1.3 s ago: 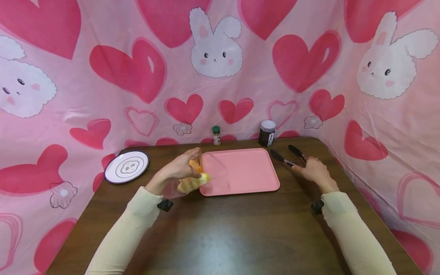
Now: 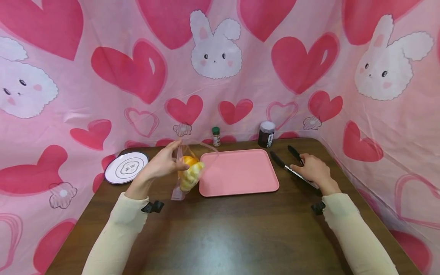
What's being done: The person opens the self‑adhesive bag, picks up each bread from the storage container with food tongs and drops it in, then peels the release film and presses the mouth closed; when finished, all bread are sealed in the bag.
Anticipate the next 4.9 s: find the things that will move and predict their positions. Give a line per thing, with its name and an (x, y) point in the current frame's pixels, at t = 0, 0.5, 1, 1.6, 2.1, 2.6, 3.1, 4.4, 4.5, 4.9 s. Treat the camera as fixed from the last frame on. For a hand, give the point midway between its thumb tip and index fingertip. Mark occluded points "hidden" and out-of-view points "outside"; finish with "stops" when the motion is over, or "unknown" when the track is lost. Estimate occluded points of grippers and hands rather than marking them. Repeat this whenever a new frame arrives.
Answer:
clear self-adhesive bag of bread: (191, 170) (198, 166) (206, 164) (210, 164) (211, 164) (212, 165) (223, 168) (239, 162) (239, 162) (236, 158)
left hand: (184, 153) (190, 145) (198, 143) (206, 142) (207, 142) (208, 141) (210, 139) (208, 145) (207, 144) (204, 142)
right hand: (297, 162) (273, 159) (240, 167) (218, 167) (219, 164) (219, 161) (229, 152) (249, 139) (252, 137) (259, 135)

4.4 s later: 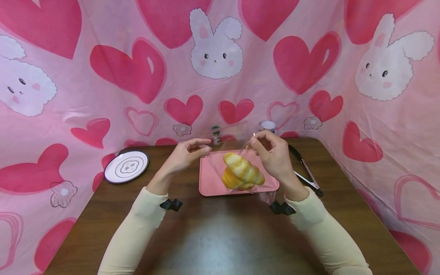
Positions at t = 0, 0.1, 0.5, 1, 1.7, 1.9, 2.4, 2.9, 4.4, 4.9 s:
clear self-adhesive bag of bread: (241, 165) (241, 164) (238, 161) (233, 161) (229, 167) (228, 169) (223, 173) (222, 179) stops
left hand: (209, 147) (209, 146) (205, 144) (203, 137) (211, 139) (214, 140) (216, 141) (221, 145) (225, 150) (225, 149)
right hand: (252, 142) (254, 140) (261, 137) (264, 138) (262, 144) (262, 143) (252, 143) (229, 146) stops

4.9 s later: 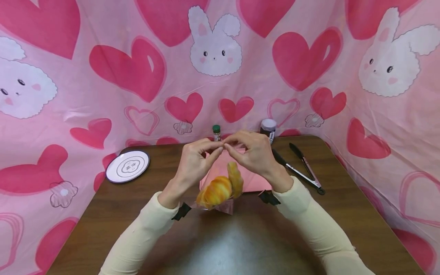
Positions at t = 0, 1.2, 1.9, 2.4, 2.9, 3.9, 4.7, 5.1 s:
clear self-adhesive bag of bread: (221, 181) (219, 180) (218, 180) (218, 180) (218, 178) (210, 171) (200, 171) (196, 182)
thin release film strip: hidden hidden hidden hidden (230, 140) (255, 131) (270, 130) (291, 141)
left hand: (224, 148) (223, 146) (222, 147) (221, 146) (217, 145) (194, 138) (179, 140) (185, 148)
right hand: (224, 145) (225, 143) (222, 144) (225, 142) (236, 131) (284, 115) (307, 117) (315, 119)

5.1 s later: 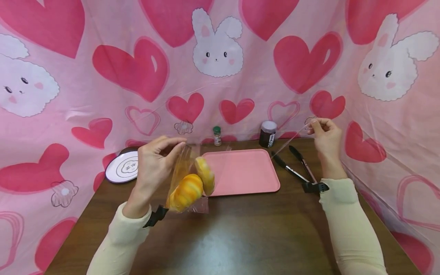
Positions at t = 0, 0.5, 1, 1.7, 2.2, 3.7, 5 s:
clear self-adhesive bag of bread: (194, 177) (193, 175) (194, 176) (198, 177) (200, 177) (210, 180) (222, 170)
thin release film strip: (290, 141) (300, 163) (297, 174) (298, 177) hidden hidden hidden
left hand: (184, 143) (182, 141) (184, 144) (188, 145) (191, 145) (199, 151) (190, 149)
right hand: (314, 120) (302, 141) (297, 157) (301, 159) (277, 150) (244, 155) (253, 143)

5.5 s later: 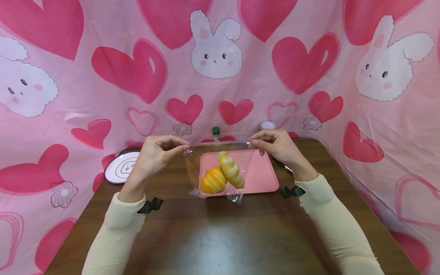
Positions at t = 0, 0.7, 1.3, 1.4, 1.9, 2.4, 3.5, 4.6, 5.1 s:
clear self-adhesive bag of bread: (221, 170) (221, 170) (220, 172) (220, 170) (222, 167) (231, 169) (243, 180) (239, 170) (219, 171)
left hand: (187, 147) (181, 148) (179, 152) (179, 151) (183, 152) (189, 157) (235, 165) (203, 167) (181, 159)
right hand: (252, 142) (254, 143) (257, 148) (256, 148) (251, 145) (255, 144) (246, 156) (252, 142) (242, 145)

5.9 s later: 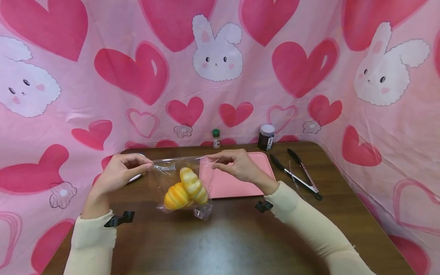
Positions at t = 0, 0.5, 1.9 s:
clear self-adhesive bag of bread: (184, 186) (177, 188) (171, 186)
right hand: (210, 164) (208, 167) (231, 158)

